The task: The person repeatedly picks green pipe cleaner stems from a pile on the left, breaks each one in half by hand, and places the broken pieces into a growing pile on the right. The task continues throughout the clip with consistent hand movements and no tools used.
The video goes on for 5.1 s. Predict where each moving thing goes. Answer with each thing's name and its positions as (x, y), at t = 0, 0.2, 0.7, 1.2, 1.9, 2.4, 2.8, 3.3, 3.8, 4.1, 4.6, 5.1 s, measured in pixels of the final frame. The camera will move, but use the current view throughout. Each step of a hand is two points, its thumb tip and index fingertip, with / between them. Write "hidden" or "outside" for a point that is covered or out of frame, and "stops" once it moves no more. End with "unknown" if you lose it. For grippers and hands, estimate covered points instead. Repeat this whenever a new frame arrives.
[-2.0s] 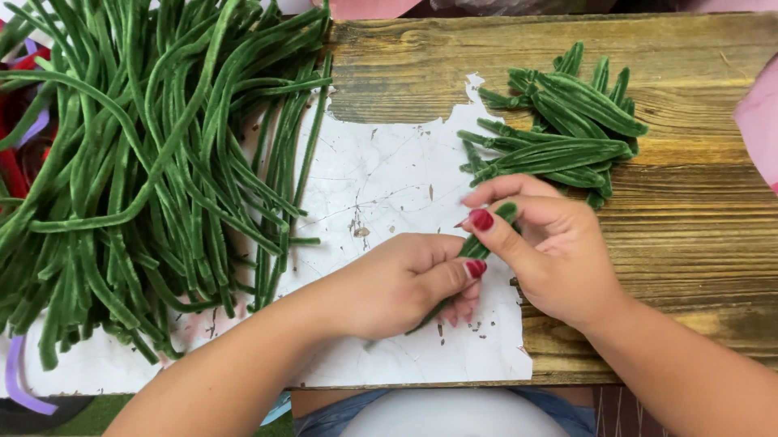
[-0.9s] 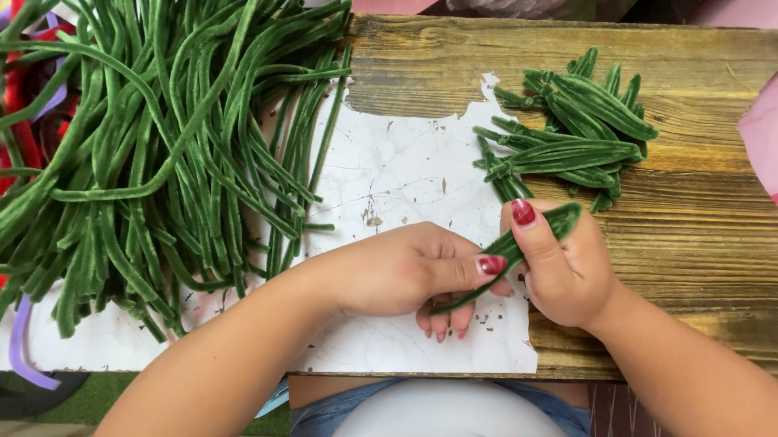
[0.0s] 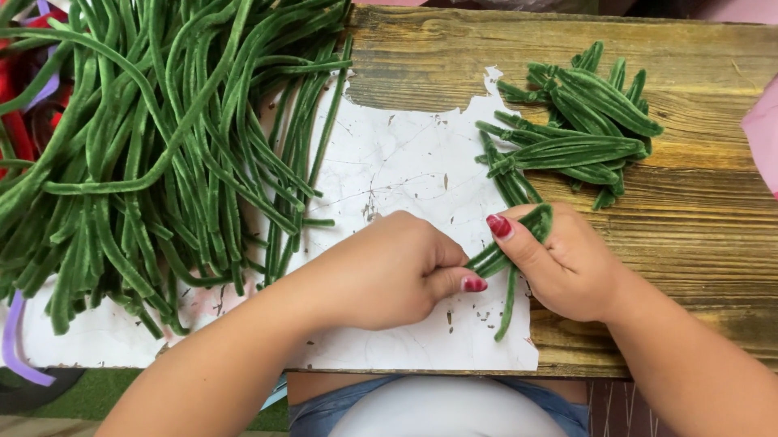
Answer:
green pipe cleaner bunch: (508, 245) (515, 246) (524, 243) (533, 227) (563, 224) (591, 209) (591, 206) (479, 282) (482, 301) (482, 291) (486, 301) (476, 297)
left hand: (478, 282)/(419, 296) (492, 283)/(437, 296) (511, 278)/(511, 308) (483, 265)/(475, 295) (479, 244)/(454, 275) (451, 221)/(487, 202) (441, 223)/(506, 203) (507, 244)/(525, 221) (526, 240)/(512, 271) (526, 235)/(492, 249) (525, 230)/(489, 266) (515, 207)/(523, 255)
right hand: (497, 224)/(535, 263) (506, 215)/(530, 267) (520, 204)/(524, 267) (522, 206)/(521, 253) (488, 220)/(480, 268) (537, 192)/(504, 210) (523, 202)/(516, 258) (447, 309)/(452, 320) (444, 347)/(474, 349) (444, 315)/(457, 327) (441, 343)/(479, 356) (437, 338)/(472, 354)

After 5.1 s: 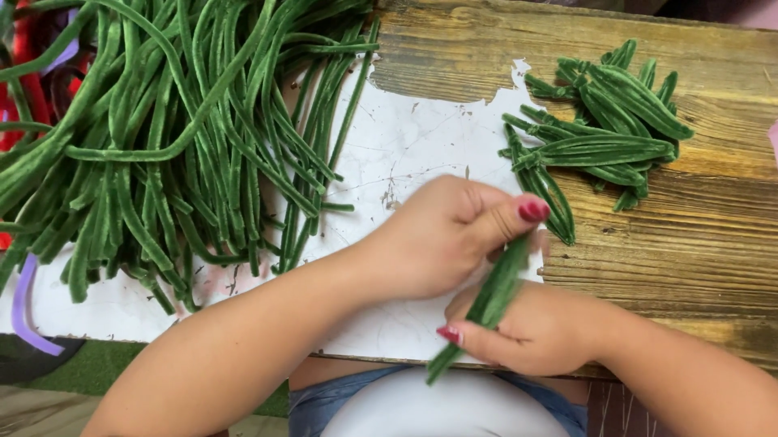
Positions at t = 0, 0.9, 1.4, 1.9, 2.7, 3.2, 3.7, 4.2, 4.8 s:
green pipe cleaner bunch: (495, 295) (620, 238) (648, 245) (611, 217) (600, 197) (594, 202) (615, 290) (613, 241) (583, 241)
left hand: (544, 205)/(546, 255) (467, 217)/(500, 225) (544, 256)/(547, 261) (514, 226)/(520, 239) (515, 218)/(501, 220) (508, 220)/(532, 197) (514, 284)/(508, 294) (520, 263)/(517, 241) (530, 273)/(524, 293)
right hand: (452, 334)/(485, 352) (558, 216)/(547, 279) (585, 199)/(567, 249) (573, 208)/(555, 266) (537, 192)/(546, 262) (548, 188)/(541, 261) (541, 263)/(556, 286) (540, 222)/(559, 271) (537, 243)/(544, 299)

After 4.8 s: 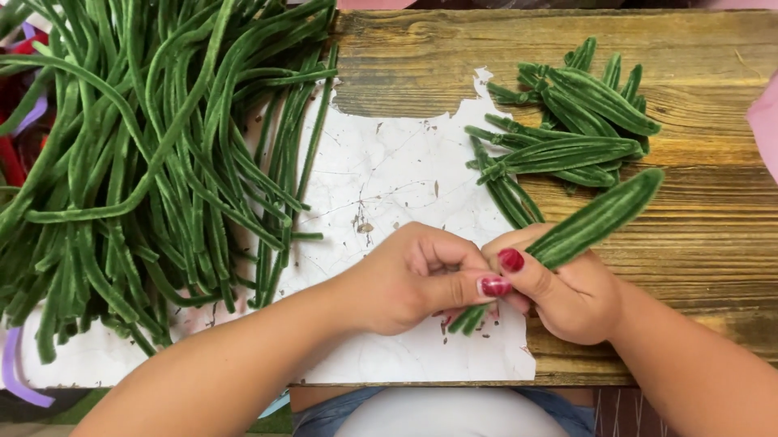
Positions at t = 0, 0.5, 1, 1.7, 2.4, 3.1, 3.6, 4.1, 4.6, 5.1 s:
green pipe cleaner bunch: (565, 240) (537, 132) stops
green pipe cleaner bunch: hidden hidden (456, 182) (495, 191) (513, 171) (485, 207) (539, 231) (510, 181) (488, 214) (444, 207)
green pipe cleaner stem: hidden hidden (445, 160) (322, 134) (296, 126) stops
left hand: (498, 286)/(496, 305) (277, 160)/(278, 140) (437, 212)/(419, 206) (290, 163)/(298, 165) (462, 240)/(451, 263) (418, 223)/(465, 211) (415, 193)/(425, 184) (412, 193)/(427, 176) (347, 187)/(397, 184) (316, 148)/(347, 155)
right hand: (499, 256)/(519, 309) (524, 158)/(468, 200) (464, 208)/(431, 191) (493, 184)/(481, 194) (496, 191)/(488, 159) (488, 224)/(504, 134) (613, 278)/(603, 243) (563, 210)/(535, 155) (611, 203)/(529, 238) (492, 227)/(482, 241)

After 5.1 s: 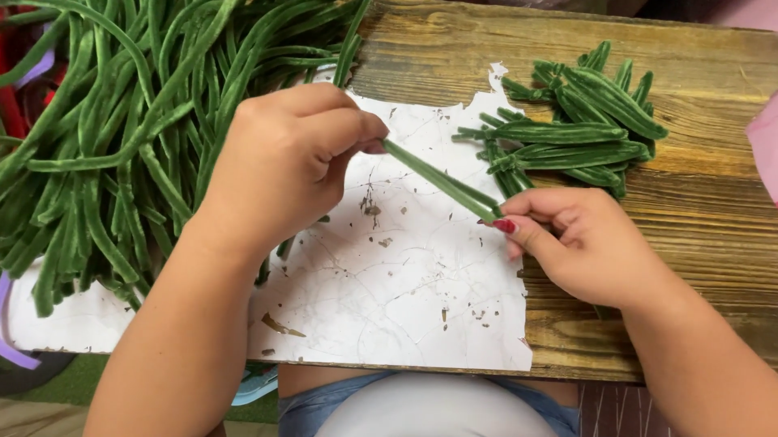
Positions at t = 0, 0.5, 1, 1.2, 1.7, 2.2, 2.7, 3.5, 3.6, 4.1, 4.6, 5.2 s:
green pipe cleaner bunch: (468, 198) (474, 193) (524, 272) (522, 279) (509, 275) (487, 244) (497, 228) (520, 249) (510, 259) (504, 272) (507, 273) (505, 229)
left hand: (350, 128)/(382, 136) (344, 124)/(369, 130) (459, 243)/(488, 249) (463, 261)/(502, 262) (483, 278)/(507, 264) (489, 259)/(456, 268) (493, 243)/(507, 217) (497, 241)/(509, 229) (490, 230)/(497, 224) (492, 211)/(498, 170) (514, 248)/(518, 268) (478, 250)/(465, 286)
right hand: (510, 223)/(499, 236) (511, 219)/(484, 226) (514, 262)/(498, 292) (524, 275)/(511, 310) (527, 279)/(509, 304) (498, 267)/(499, 282) (508, 244)/(505, 255) (492, 247)/(483, 233) (501, 250)/(483, 231) (501, 243)/(491, 223) (512, 217)/(507, 199) (547, 216)/(526, 199)

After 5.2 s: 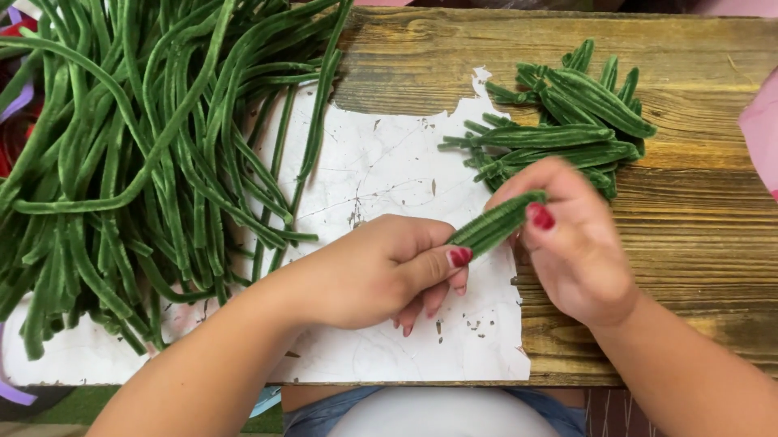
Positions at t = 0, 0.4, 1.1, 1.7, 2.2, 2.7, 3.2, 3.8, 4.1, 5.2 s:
green pipe cleaner bunch: (486, 231) (505, 222) (530, 223) (575, 230) (582, 234) (550, 249) (599, 236) (573, 226) (588, 220) (617, 148)
left hand: (462, 253)/(451, 290) (453, 252)/(438, 291) (455, 239)/(458, 252) (468, 231)/(482, 214) (435, 225)/(453, 235) (463, 234)/(451, 242) (500, 254)/(503, 245) (473, 235)/(464, 241) (461, 233)/(500, 220) (297, 98)/(287, 87)
right hand: (527, 216)/(506, 200) (531, 189)/(515, 231) (506, 201)/(504, 261) (507, 202)/(508, 258) (523, 232)/(513, 278) (488, 216)/(520, 255) (526, 184)/(513, 250) (495, 204)/(513, 269) (523, 196)/(508, 272) (600, 121)/(552, 190)

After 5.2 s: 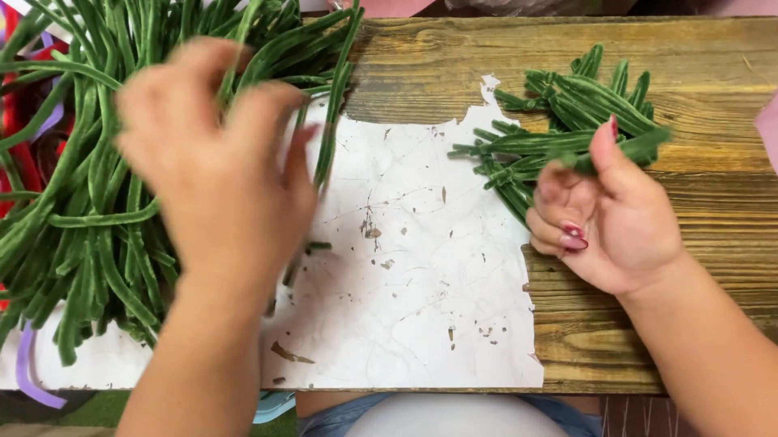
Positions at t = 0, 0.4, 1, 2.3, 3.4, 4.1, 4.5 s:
green pipe cleaner bunch: (614, 154) (567, 169) stops
green pipe cleaner bunch: hidden (493, 204) (548, 184) (587, 246) (511, 218) (447, 246) (468, 252)
left hand: (299, 110)/(288, 100) (453, 244)/(451, 239) (262, 136)/(216, 127) (395, 200)/(398, 192) (367, 186)/(380, 176) (285, 159)/(336, 155) (407, 229)/(459, 210)
right hand: (602, 125)/(554, 195) (483, 234)/(447, 219) (569, 151)/(555, 154) (638, 266)/(641, 249) (601, 240)/(543, 244) (493, 272)/(475, 272) (485, 261)/(468, 279)

